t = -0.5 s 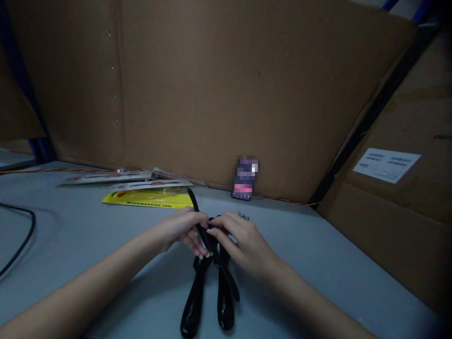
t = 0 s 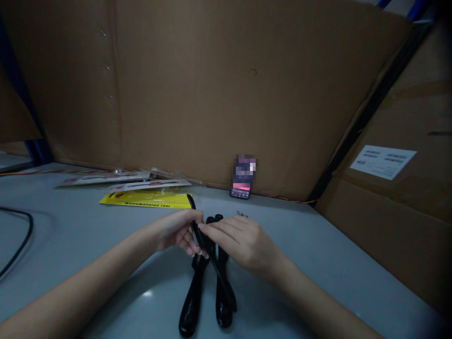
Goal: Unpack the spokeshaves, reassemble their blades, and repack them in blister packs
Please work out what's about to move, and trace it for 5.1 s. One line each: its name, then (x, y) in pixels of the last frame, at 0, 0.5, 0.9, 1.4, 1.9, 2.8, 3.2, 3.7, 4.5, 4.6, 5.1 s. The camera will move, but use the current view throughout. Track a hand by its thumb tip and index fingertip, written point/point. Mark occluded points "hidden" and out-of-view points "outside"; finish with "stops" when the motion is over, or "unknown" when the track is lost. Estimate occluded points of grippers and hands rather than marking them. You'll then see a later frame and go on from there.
matte black spokeshave: (202, 240) (193, 243) (200, 239) (203, 238) (201, 240) (202, 242) (200, 242) (202, 229) (210, 230) (210, 231) (211, 223)
spokeshave blade with black cap: hidden hidden hidden hidden hidden hidden hidden (206, 223) (215, 220) (216, 221) (225, 211)
small silver thumbscrew: hidden hidden (206, 228) (207, 227) (207, 230) (207, 229) (207, 229) (239, 213) hidden hidden hidden
left hand: (202, 225)/(209, 240) (199, 227)/(205, 240) (201, 223)/(208, 234) (204, 222)/(208, 235) (203, 225)/(208, 238) (204, 225)/(208, 239) (201, 226)/(204, 243) (203, 217)/(208, 226) (212, 222)/(214, 217) (215, 224)/(214, 215) (214, 207)/(216, 216)
right hand: (215, 240)/(201, 230) (210, 249)/(196, 240) (215, 238)/(207, 235) (213, 233)/(204, 225) (216, 237)/(206, 239) (212, 232)/(206, 228) (217, 240)/(205, 238) (240, 214)/(237, 212) (215, 226)/(212, 227) (214, 227)/(211, 227) (229, 210)/(228, 210)

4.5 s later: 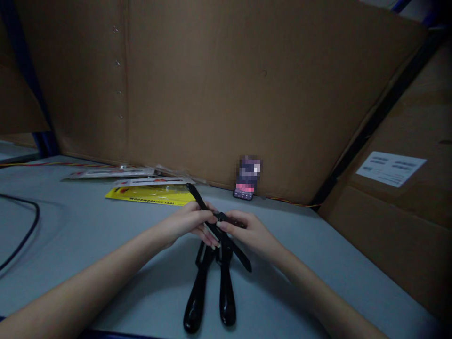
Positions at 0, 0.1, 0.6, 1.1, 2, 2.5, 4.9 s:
matte black spokeshave: (215, 228) (216, 229) (216, 221) (204, 204) (189, 239) (184, 242) (184, 240)
spokeshave blade with black cap: (220, 218) (221, 219) (231, 210) (244, 229) (249, 233) stops
left hand: (218, 220)/(219, 216) (221, 222)/(220, 213) (220, 205)/(221, 215) (202, 192)/(209, 203) (206, 224)/(193, 230) (201, 220)/(185, 223) unknown
right hand: (220, 225)/(217, 225) (219, 226)/(216, 226) (234, 209)/(234, 209) (245, 224)/(243, 220) (241, 216)/(241, 216) (240, 214)/(240, 217) (239, 209)/(240, 217)

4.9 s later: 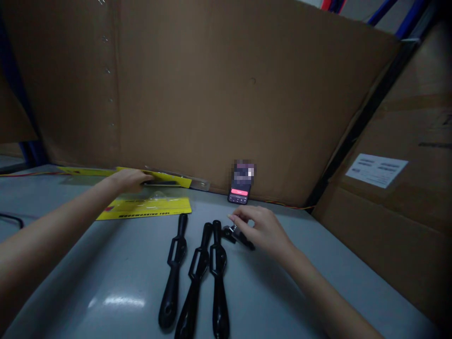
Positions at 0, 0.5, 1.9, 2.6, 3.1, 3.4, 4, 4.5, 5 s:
glossy black spokeshave: hidden (149, 172) (227, 203) (251, 194) (261, 192) (250, 196) (219, 213) (193, 233) (187, 246)
printed backing card: hidden (140, 172) (200, 203) (176, 187) (139, 186) (140, 189) (143, 196) stops
clear plastic blister: hidden (147, 174) (226, 206) (250, 196) (258, 193) (246, 196) (219, 211) (238, 188) (179, 176)
black spokeshave cap iron: hidden hidden (228, 201) (251, 192) (261, 190) (251, 194) (221, 210) (193, 228) (185, 240)
small silver thumbscrew: hidden hidden (229, 197) (251, 189) (262, 188) (251, 192) hidden hidden (185, 237)
right hand: (232, 217)/(234, 225) (231, 215)/(231, 220) (245, 202)/(245, 200) (267, 194)/(270, 190) (278, 194)/(282, 189) (268, 195)/(272, 190) (244, 203)/(244, 197) (263, 184)/(263, 180) (199, 158)/(190, 167)

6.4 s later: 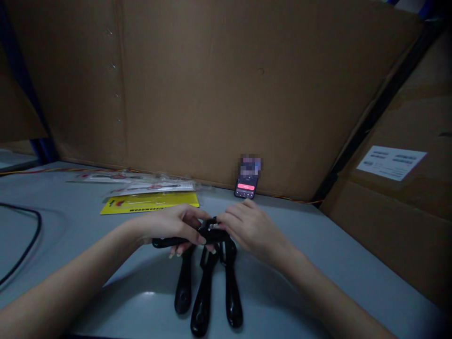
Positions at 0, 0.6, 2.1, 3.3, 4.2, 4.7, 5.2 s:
glossy black spokeshave: (207, 234) (204, 224) stops
black spokeshave cap iron: (208, 227) (207, 218) stops
small silver thumbscrew: (214, 225) (211, 218) (209, 216) (209, 214) (212, 220) stops
left hand: (204, 246)/(218, 235) (204, 235)/(217, 218) (204, 233)/(215, 219) (204, 233)/(213, 223) (206, 228)/(215, 221) (207, 229)/(215, 221) (208, 231)/(216, 224)
right hand: (221, 225)/(220, 226) (219, 228)/(215, 229) (223, 221)/(214, 224) (223, 221)/(210, 217) (220, 225)/(212, 226) (218, 228)/(209, 221) (219, 226)/(220, 222)

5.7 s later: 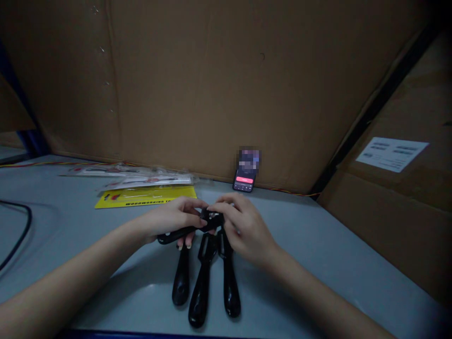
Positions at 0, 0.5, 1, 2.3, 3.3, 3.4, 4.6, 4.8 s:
glossy black spokeshave: (208, 221) (207, 221) (207, 222) (210, 216) (208, 226) (208, 226) (192, 207) (188, 204)
black spokeshave cap iron: (208, 216) (208, 215) (209, 215) (212, 212) (217, 215) (225, 205) (250, 224) (248, 224)
steel spokeshave blade: hidden hidden hidden hidden (216, 219) (223, 210) (250, 227) (249, 227)
left hand: (210, 225)/(217, 216) (210, 226)/(216, 219) (209, 228)/(218, 219) (212, 220)/(211, 210) (213, 238)/(215, 218) (212, 238)/(215, 218) (191, 216)/(198, 203) (187, 213)/(193, 202)
right hand: (225, 219)/(209, 213) (219, 222)/(208, 221) (216, 221)/(212, 222) (229, 209)/(225, 196) (228, 209)/(226, 209) (233, 204)/(232, 203) (243, 214)/(247, 210) (237, 210)/(240, 210)

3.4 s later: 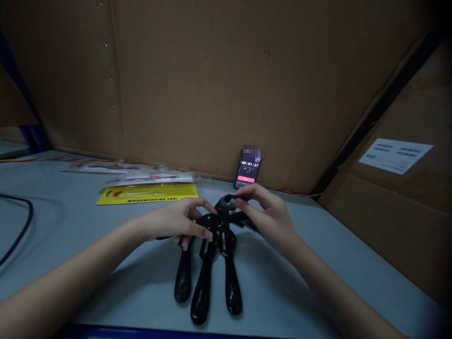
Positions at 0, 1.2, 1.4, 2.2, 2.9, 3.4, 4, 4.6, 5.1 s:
glossy black spokeshave: (210, 224) (194, 204) (189, 202) (209, 205) (194, 196) (196, 203) (213, 231) stops
black spokeshave cap iron: (227, 203) (251, 223) (250, 222) (252, 223) (253, 223) (254, 217) (221, 217) (220, 218) (222, 222)
steel spokeshave blade: (225, 208) (251, 226) (250, 225) (252, 226) (253, 226) (253, 221) (216, 226) (213, 225) (218, 238)
left hand: (214, 236)/(216, 216) (193, 213)/(199, 201) (189, 210)/(195, 200) (193, 209)/(190, 201) (205, 202)/(194, 209) (206, 210)/(196, 215) (211, 240)/(219, 227) (220, 236)/(218, 235) (218, 237)/(214, 240)
right hand: (236, 202)/(235, 201) (244, 212)/(248, 209) (238, 209)/(242, 208) (230, 208)/(234, 213) (249, 212)/(255, 212) (248, 220)/(253, 214) (221, 223)/(218, 219) (220, 222)/(217, 219) (219, 223)/(215, 224)

